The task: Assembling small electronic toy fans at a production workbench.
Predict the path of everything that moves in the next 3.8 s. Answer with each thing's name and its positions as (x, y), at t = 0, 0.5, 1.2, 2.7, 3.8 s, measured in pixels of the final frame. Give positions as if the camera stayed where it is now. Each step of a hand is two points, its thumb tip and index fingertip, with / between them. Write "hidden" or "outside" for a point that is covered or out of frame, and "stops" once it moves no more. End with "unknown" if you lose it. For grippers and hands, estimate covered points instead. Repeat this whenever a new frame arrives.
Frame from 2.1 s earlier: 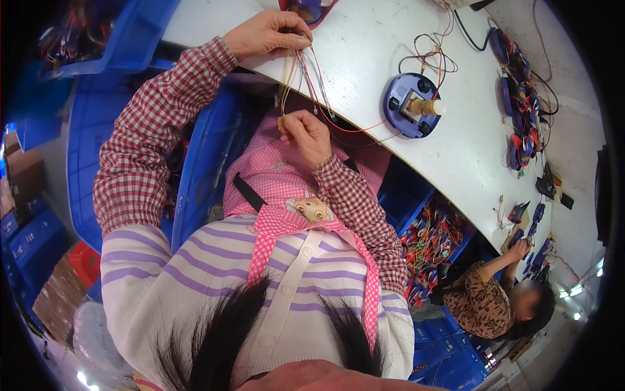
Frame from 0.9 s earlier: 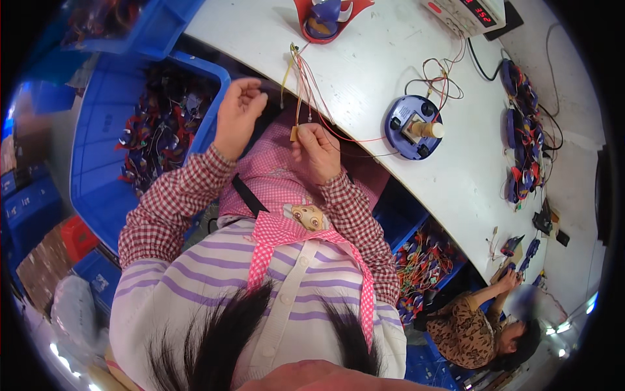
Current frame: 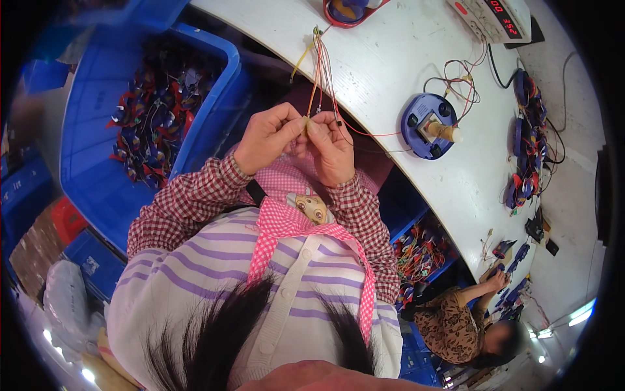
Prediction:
wire harness with small circuit boards: (318, 74) (320, 69) (342, 79) (324, 78) (321, 71)
left hand: (303, 124)/(301, 131) (301, 123)/(301, 129) (316, 42)/(324, 38) (290, 92)/(285, 77) (304, 112)/(301, 115)
right hand: (312, 126)/(310, 121) (312, 126)/(312, 121) (325, 123)/(321, 122) (326, 117)/(322, 112) (311, 127)/(316, 118)

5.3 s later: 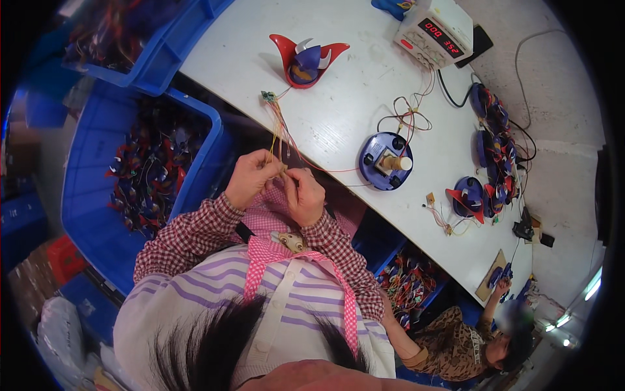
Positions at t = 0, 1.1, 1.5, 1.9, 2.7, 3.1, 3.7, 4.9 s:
purple toy head with red collar: (306, 63) (306, 63) (306, 63) (306, 63) (329, 69) (312, 54) (405, 156) (157, 193)
wire harness with small circuit boards: (278, 129) (327, 125) (327, 125) (327, 125) (317, 108) (347, 115) hidden hidden
wooden-handled power test probe: (395, 162) (394, 158) (390, 167) (434, 154) stops
left hand: (280, 165)/(278, 168) (371, 164)/(376, 130) (378, 180)/(393, 130) (319, 103)/(300, 55) (326, 85)/(324, 38) (330, 59)/(326, 41) (400, 174)/(389, 136) (169, 198)/(158, 185)
right hand: (287, 179)/(287, 172) (383, 156)/(399, 147) (385, 162)/(393, 157) (438, 147)/(441, 148) (259, 113)/(265, 93) (289, 106)/(294, 91) (400, 164)/(419, 151) (272, 187)/(275, 170)

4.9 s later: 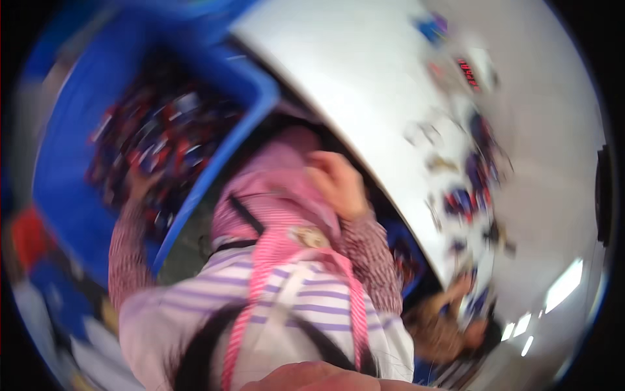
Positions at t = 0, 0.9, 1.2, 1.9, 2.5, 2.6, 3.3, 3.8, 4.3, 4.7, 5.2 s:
wooden-handled power test probe: (440, 164) (440, 164) (440, 164) (440, 164) (440, 164) (440, 164) (439, 170) (423, 172) (431, 173) stops
purple toy head with red collar: (459, 202) (462, 214) (451, 212) (429, 159) (369, 65) (370, 65) (387, 74) stops
round purple toy base: (460, 208) (460, 208) (458, 213) (433, 225) (414, 168) (413, 167) (410, 164) (413, 164) (423, 170) stops
wire harness with small circuit boards: (434, 210) (434, 210) (434, 210) (399, 197) (329, 90) (330, 90) (358, 92) (358, 92) (358, 92) (358, 92) (346, 86)
left hand: (165, 167)/(154, 151) (455, 218)/(478, 211) (448, 215)/(463, 211) (428, 166)/(458, 177) (363, 55)/(392, 74) (362, 52)/(392, 73) (410, 145)/(408, 133) (409, 145)/(409, 138) (410, 162)/(416, 150) (321, 93)/(334, 82) (349, 41)/(354, 31)
right hand: (320, 175)/(324, 159) (466, 214)/(465, 211) (459, 207)/(458, 205) (432, 232)/(430, 227) (424, 180)/(419, 181) (425, 182)/(420, 182) (439, 170)/(444, 167) (418, 171)/(427, 167) (424, 174)/(434, 168) (319, 173)/(327, 160) (339, 106)/(356, 94)

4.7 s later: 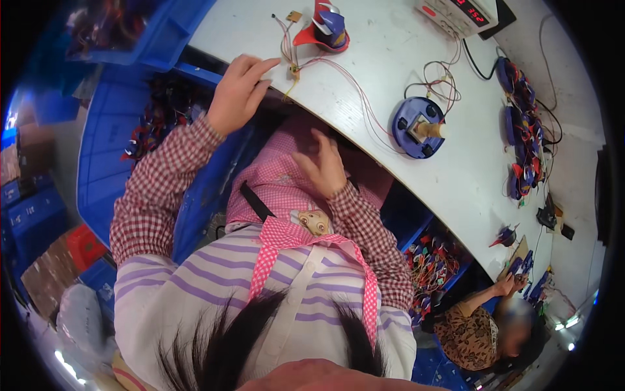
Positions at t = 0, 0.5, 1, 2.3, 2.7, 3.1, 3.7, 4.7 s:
wire harness with small circuit boards: (292, 65) (291, 60) (279, 74) (287, 77) (296, 60) (292, 54) (295, 65) (280, 83)
left hand: (262, 78)/(272, 62) (293, 14)/(295, 3) (275, 53)/(283, 38) (279, 33)/(284, 19) (263, 109)/(251, 90) (295, 138)/(293, 123) (286, 151)/(287, 142) (292, 125)/(302, 135)
right hand: (300, 157)/(308, 142) (287, 84)/(300, 64) (294, 68)/(303, 50) (299, 90)/(305, 81) (311, 79)/(316, 75) (311, 74)/(315, 73) (311, 78)/(317, 73) (269, 42)/(261, 35)

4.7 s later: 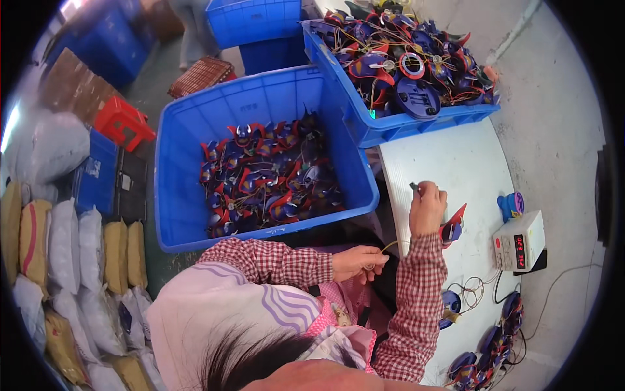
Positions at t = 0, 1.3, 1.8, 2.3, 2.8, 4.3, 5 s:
wooden-handled power test probe: (450, 316) (450, 316) (450, 316) (450, 316) (450, 316) (455, 337) (459, 333)
purple toy head with red collar: (452, 230) (452, 230) (452, 230) (452, 230) (459, 233) (479, 234) (475, 229)
wire harness with small circuit boards: (407, 230) (417, 262) (420, 263) (416, 257) (443, 236) (451, 189) (445, 192)
left hand: (386, 257)/(383, 267) (388, 268)/(384, 270) (389, 270)/(385, 272) (390, 269)/(387, 271) (429, 245)/(426, 241) (468, 238)/(467, 206) (473, 231)/(476, 186)
right hand: (418, 197)/(419, 189) (392, 281)/(400, 277) (393, 285)/(402, 280) (392, 279)/(397, 275) (409, 300)/(421, 296) (457, 333)/(459, 335) (433, 220)/(445, 217)

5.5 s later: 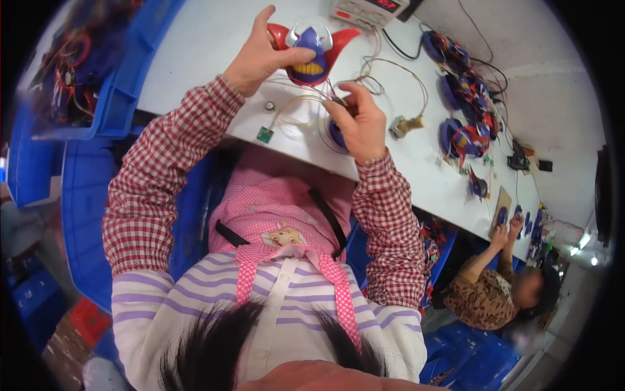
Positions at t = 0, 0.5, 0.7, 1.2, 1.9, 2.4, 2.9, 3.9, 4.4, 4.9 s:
purple toy head with red collar: (309, 55) (370, 110) (365, 111) (73, 229) hidden hidden hidden hidden hidden hidden
round purple toy base: (342, 132) (362, 135) (367, 130) (89, 217) hidden hidden hidden hidden hidden hidden
wire harness with small circuit boards: (288, 109) (179, 164) (148, 185) (101, 224) hidden hidden hidden hidden hidden hidden
purple toy head with red collar: (464, 141) (464, 141) (464, 141) (464, 141) (464, 141) (464, 141) (454, 144) (409, 198) (285, 70) (260, 41)
round purple toy base: (451, 136) (451, 136) (451, 136) (451, 136) (451, 136) (451, 136) (451, 136) (446, 181) (355, 145) (343, 115)
wire harness with small circuit boards: hidden hidden hidden hidden hidden (460, 167) (454, 166) (430, 219) (267, 142) (269, 96)
left hand: (309, 58)/(274, 13) (364, 131)/(352, 106) (366, 137)/(348, 103) (77, 243)/(68, 224) (113, 204)/(120, 198) (145, 193)/(141, 181) (451, 141)/(470, 117) (405, 221)/(406, 179) (294, 95)/(274, 64) (270, 58)/(247, 41)
right hand: (329, 108)/(333, 97) (374, 127)/(388, 117) (381, 122)/(389, 109) (196, 180)/(179, 157) (287, 190)/(286, 173) (491, 179)/(490, 175) (445, 157)/(445, 155) (459, 180)/(456, 176) (379, 140)/(375, 137) (355, 136)/(350, 138)

